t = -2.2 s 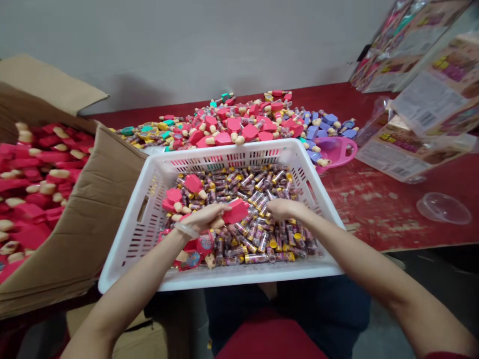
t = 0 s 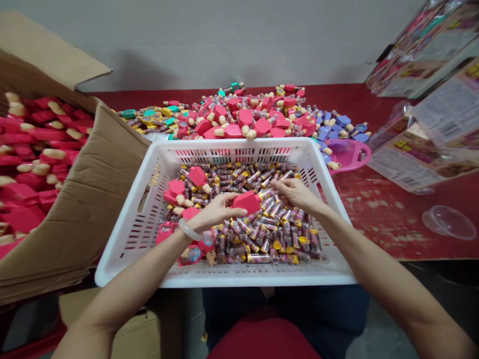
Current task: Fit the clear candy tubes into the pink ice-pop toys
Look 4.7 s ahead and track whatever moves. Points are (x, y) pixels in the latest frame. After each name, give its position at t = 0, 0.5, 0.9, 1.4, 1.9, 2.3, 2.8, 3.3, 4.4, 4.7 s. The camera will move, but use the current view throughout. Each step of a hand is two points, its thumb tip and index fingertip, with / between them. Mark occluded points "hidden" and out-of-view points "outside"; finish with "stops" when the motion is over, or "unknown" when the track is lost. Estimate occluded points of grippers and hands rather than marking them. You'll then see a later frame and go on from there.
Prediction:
clear candy tube with yellow cap: (267, 193) (266, 197) (266, 198) (266, 209) (263, 207) (261, 206) (260, 209) (267, 215) hidden hidden
pink ice-pop toy: (198, 177) (198, 177) (198, 177) (198, 177) (198, 177) (198, 177) (198, 177) (198, 177) (200, 184) (234, 197)
left hand: (251, 212)/(250, 206) (249, 210)/(247, 202) (244, 211)/(245, 198) (239, 211)/(247, 203) (237, 206)/(246, 199) (239, 213)/(243, 202) (238, 216)/(240, 208) (244, 220)/(250, 207) (212, 198)/(204, 178) (233, 214)/(239, 184)
right hand: (270, 182)/(277, 194) (266, 190)/(270, 198) (264, 192)/(269, 203) (257, 209)/(262, 221) (256, 205)/(264, 219) (254, 213)/(253, 206) (251, 212)/(252, 208) (256, 210)/(265, 224) (253, 207)/(252, 197) (259, 208)/(254, 197)

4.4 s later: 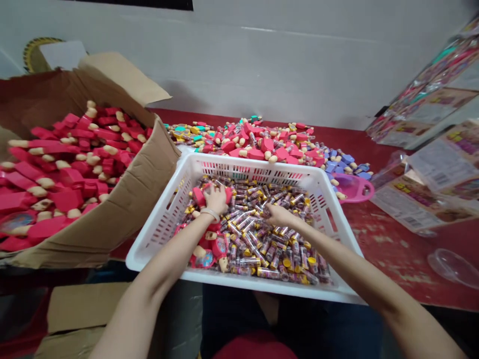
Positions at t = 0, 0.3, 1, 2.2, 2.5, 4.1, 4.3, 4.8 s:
pink ice-pop toy: (222, 193) (258, 207) (260, 206) (261, 211) (256, 211) hidden hidden hidden
pink ice-pop toy: hidden hidden hidden hidden hidden hidden (249, 206) (296, 218)
clear candy tube with yellow cap: hidden hidden hidden hidden hidden (299, 205) (306, 202) (319, 199)
left hand: (231, 207)/(226, 189) (256, 221)/(260, 197) (264, 209)/(260, 211) (260, 219)/(264, 206) (257, 218)/(251, 224) (237, 217)/(238, 208) (255, 207)/(252, 203) (292, 222)/(292, 222)
right hand: (267, 222)/(266, 213) (275, 221)/(270, 211) (271, 211)/(265, 202) (268, 220)/(264, 221) (269, 212)/(265, 207) (290, 189)/(289, 190) (304, 182)/(300, 185) (321, 180)/(319, 186)

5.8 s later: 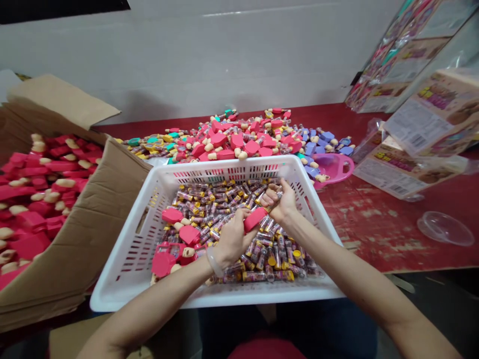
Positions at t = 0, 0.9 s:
pink ice-pop toy: (254, 219) (244, 214)
clear candy tube with yellow cap: (273, 200) (259, 194)
left hand: (261, 227)/(253, 218) (249, 214)/(249, 223)
right hand: (279, 173)/(273, 187) (259, 193)/(255, 181)

